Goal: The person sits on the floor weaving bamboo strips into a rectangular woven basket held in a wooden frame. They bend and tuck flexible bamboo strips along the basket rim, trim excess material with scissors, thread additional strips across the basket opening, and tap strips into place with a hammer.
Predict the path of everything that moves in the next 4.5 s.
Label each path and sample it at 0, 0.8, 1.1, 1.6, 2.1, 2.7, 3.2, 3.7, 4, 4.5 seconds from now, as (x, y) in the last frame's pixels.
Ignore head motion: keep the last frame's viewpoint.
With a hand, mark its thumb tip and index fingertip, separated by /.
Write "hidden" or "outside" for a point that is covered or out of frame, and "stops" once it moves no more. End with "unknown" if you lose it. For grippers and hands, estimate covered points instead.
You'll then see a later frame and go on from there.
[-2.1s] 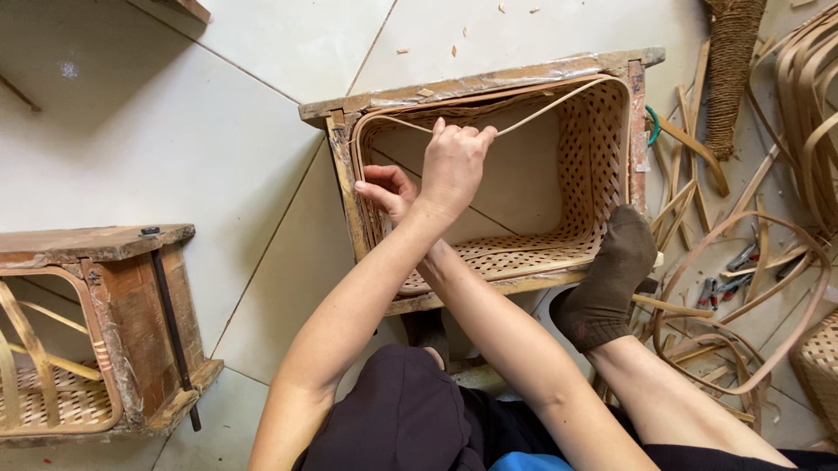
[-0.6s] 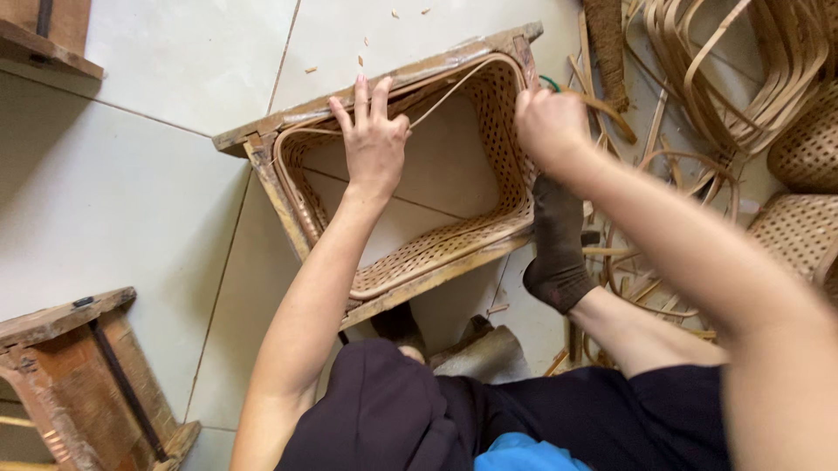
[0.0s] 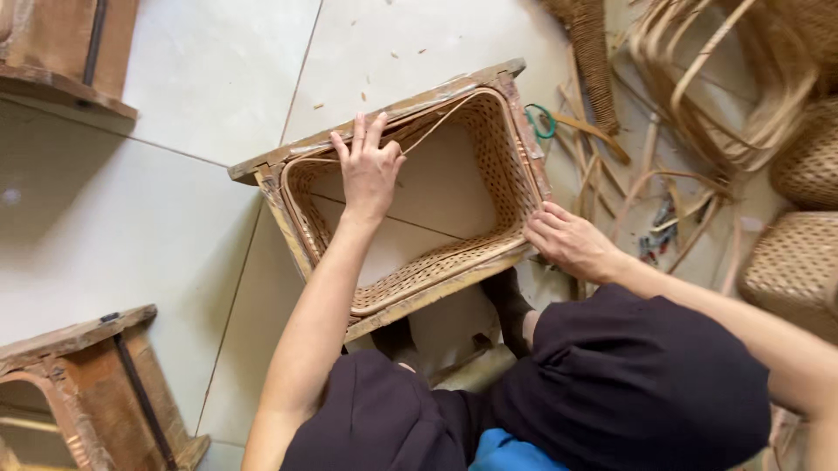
bamboo rim hoop: (406, 150) (398, 164) (399, 159) (399, 150) (375, 163) (376, 162) (398, 155) (400, 148) (396, 145) (380, 161)
left hand: (403, 159)/(393, 158) (421, 156)/(375, 117) (416, 153)/(372, 120) (419, 148)/(376, 119) (278, 206)/(254, 204) (297, 183)/(277, 162) (415, 153)/(374, 115) (413, 152)/(373, 127) (413, 151)/(373, 127) (451, 278)/(450, 263)
right hand: (543, 247)/(528, 229) (414, 298)/(418, 285) (410, 297)/(421, 283) (414, 295)/(424, 281) (375, 171)/(372, 163) (388, 173)/(381, 163) (415, 303)/(420, 290) (406, 295)/(413, 282) (405, 298)/(409, 283) (537, 248)/(542, 242)

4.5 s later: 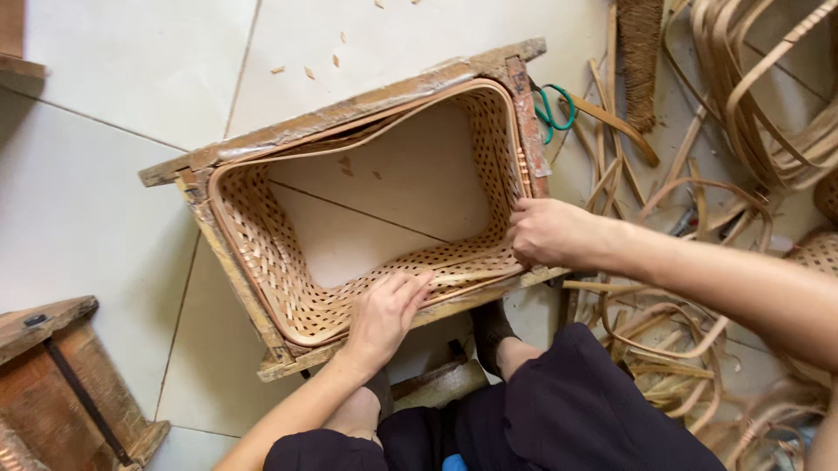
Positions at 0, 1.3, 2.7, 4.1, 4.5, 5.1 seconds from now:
wooden frame holding a woven basket: (369, 209) (384, 192) (392, 192) stops
bamboo rim hoop: (356, 141) (356, 124) (360, 126) stops
left hand: (428, 293)/(429, 275) (437, 300)/(431, 259) (442, 301)/(443, 263) (432, 309)/(429, 269) (429, 309)/(426, 268) (423, 301)/(432, 274)
right hand: (533, 257)/(539, 252) (255, 241)/(284, 233) (263, 246)/(287, 237) (251, 245)/(277, 240) (253, 253)/(284, 241) (253, 255)/(271, 237)

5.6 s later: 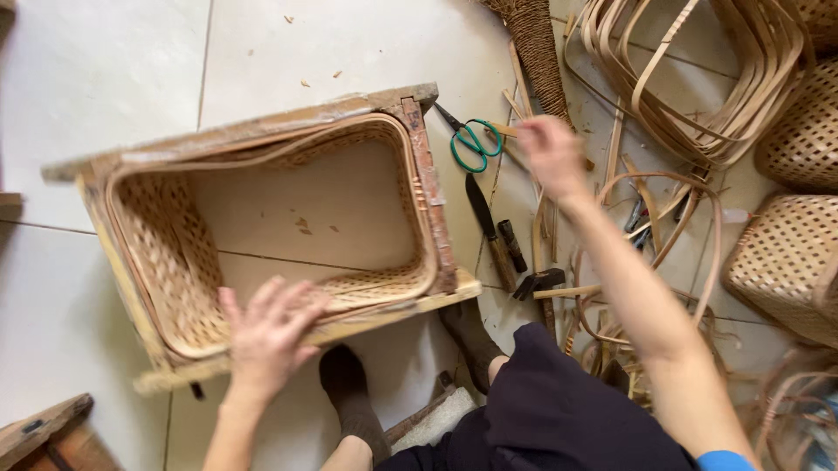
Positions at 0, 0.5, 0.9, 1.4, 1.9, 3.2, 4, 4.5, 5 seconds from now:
wooden frame holding a woven basket: (272, 233) (272, 208) (298, 217) (339, 256) (353, 243) (327, 285) stops
bamboo rim hoop: (255, 161) (249, 126) (294, 140) (348, 224) stops
long bamboo strip: hidden (565, 179) (568, 221) (713, 196) (322, 262) (323, 219) (304, 227) (297, 222) (323, 219)
left hand: (317, 352)/(326, 294) (364, 315)/(367, 255) (404, 301)/(400, 289) (435, 278)/(428, 272) (207, 234)/(233, 231) (457, 253)/(453, 240) (453, 253)/(452, 247) (452, 256)/(450, 250) (430, 241)/(425, 229)
right hand: (523, 134)/(524, 129) (535, 192)/(544, 177) (583, 246)/(578, 219) (816, 41)/(779, 33) (212, 193)/(230, 201) (238, 180)/(268, 168) (233, 185)/(255, 169) (230, 181)/(256, 162) (287, 201)/(261, 170)

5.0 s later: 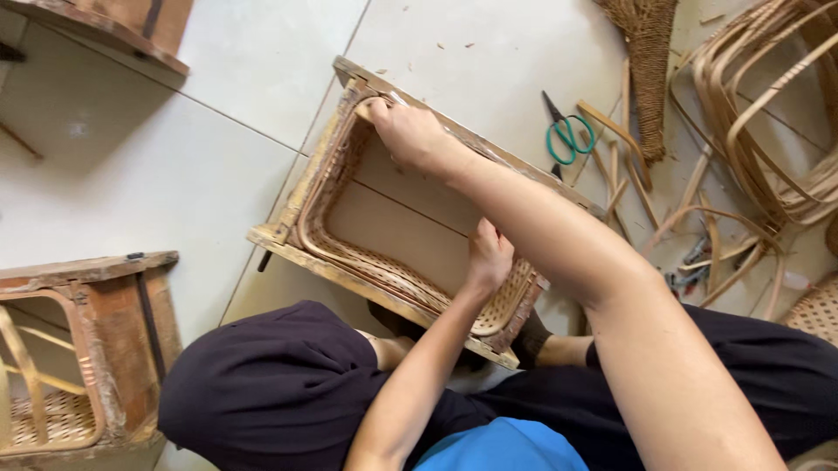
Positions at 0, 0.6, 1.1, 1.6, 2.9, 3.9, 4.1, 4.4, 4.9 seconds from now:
wooden frame holding a woven basket: (426, 220) (426, 220) (426, 220) (409, 243) (430, 208) (430, 208) (430, 208) (430, 208) (420, 167)
long bamboo strip: (439, 164) (427, 181) (452, 192) (444, 140) stops
long bamboo strip: hidden hidden hidden (619, 217) (439, 179) (418, 209) (417, 203) (420, 185) (411, 163)
left hand: (510, 220)/(507, 209) (505, 232)/(505, 224) (495, 227)/(490, 238) (475, 329)/(471, 309) (509, 268)/(511, 262) (476, 256)/(479, 257) (478, 237)/(478, 235) (434, 201)/(427, 192) outside
right hand: (396, 149)/(387, 116) (379, 153)/(376, 149) (574, 122)/(568, 102) (620, 228)/(638, 215) (393, 155)/(412, 141) (371, 189)/(363, 177) (372, 187)/(367, 176) (476, 268)/(477, 251) (491, 297)/(476, 271)

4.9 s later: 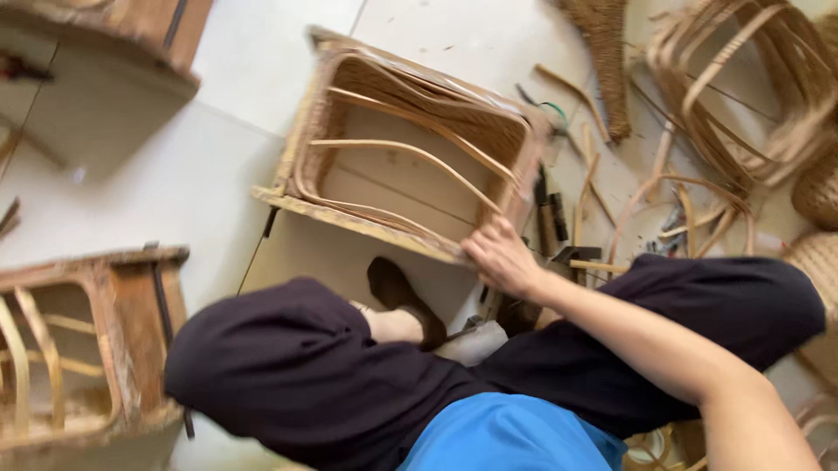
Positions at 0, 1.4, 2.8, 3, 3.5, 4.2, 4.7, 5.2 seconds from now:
wooden frame holding a woven basket: (409, 154) (409, 155) (427, 154) (425, 161) (427, 158) (406, 171) (394, 185) (404, 177)
short bamboo strip: hidden hidden hidden hidden hidden hidden (582, 150) (601, 105)
hammer with wooden handle: (577, 266) (614, 270) (338, 98) (334, 83) (347, 58) (599, 188) (593, 196) (593, 196)
left hand: outside (352, 201)/(325, 167) (318, 192)/(305, 171) (317, 195)/(301, 176) (315, 196)/(303, 176) (430, 269)/(435, 222) (448, 281)/(443, 243) (450, 276)/(449, 241)
right hand: (484, 272)/(468, 248) (588, 273)/(589, 275) (351, 125)/(325, 90) (353, 112)/(324, 71) (360, 92)/(341, 53) (594, 215)/(611, 200) (570, 172)/(581, 157) (596, 115)/(605, 111)

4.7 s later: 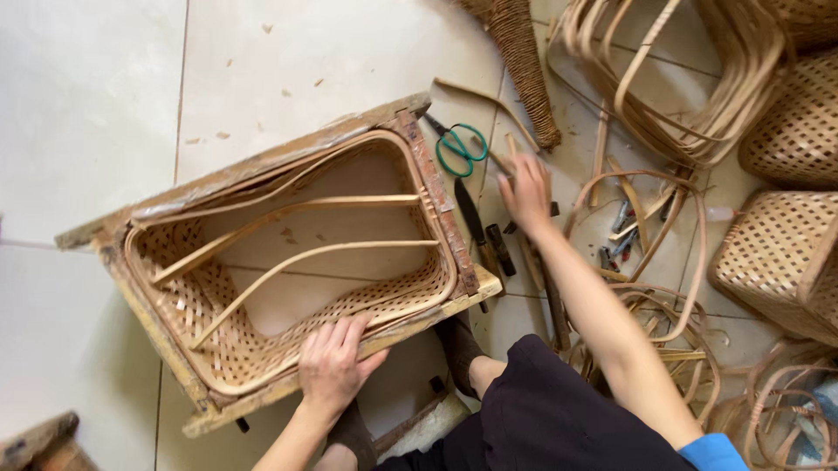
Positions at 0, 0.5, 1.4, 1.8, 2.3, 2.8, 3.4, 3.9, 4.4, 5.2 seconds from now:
wooden frame holding a woven basket: (291, 262) (300, 250) (299, 248) (293, 249) (293, 249) (293, 249) (310, 242) (316, 240) (302, 242) (302, 242)
bamboo rim hoop: (268, 194) (268, 194) (270, 185) (300, 165) (286, 157) (269, 181) (269, 181) (268, 175) (285, 165) (266, 162)
short bamboo strip: (504, 166) (515, 113) (378, 232) (385, 227) (388, 233) (369, 216) stops
short bamboo strip: (495, 102) (495, 102) (495, 102) (495, 102) (495, 102) (495, 102) (496, 45) (350, 242) (366, 237) (359, 239)
left hand: (383, 353)/(367, 315) (384, 349)/(373, 314) (383, 346)/(375, 313) (315, 189)/(300, 166) (297, 159)/(296, 153) (308, 240)/(303, 227) (359, 355)/(344, 325) (361, 346)/(339, 329) (294, 206)/(276, 185) (266, 169)/(256, 160)
right hand: (499, 176)/(507, 158) (515, 108)/(524, 103) (355, 153)/(356, 163) (352, 159)/(363, 157) (354, 165)/(363, 164) (421, 97)/(420, 97) (488, 34)/(486, 45) (310, 155)/(305, 157) (319, 166)/(326, 164) (310, 180)/(313, 176)

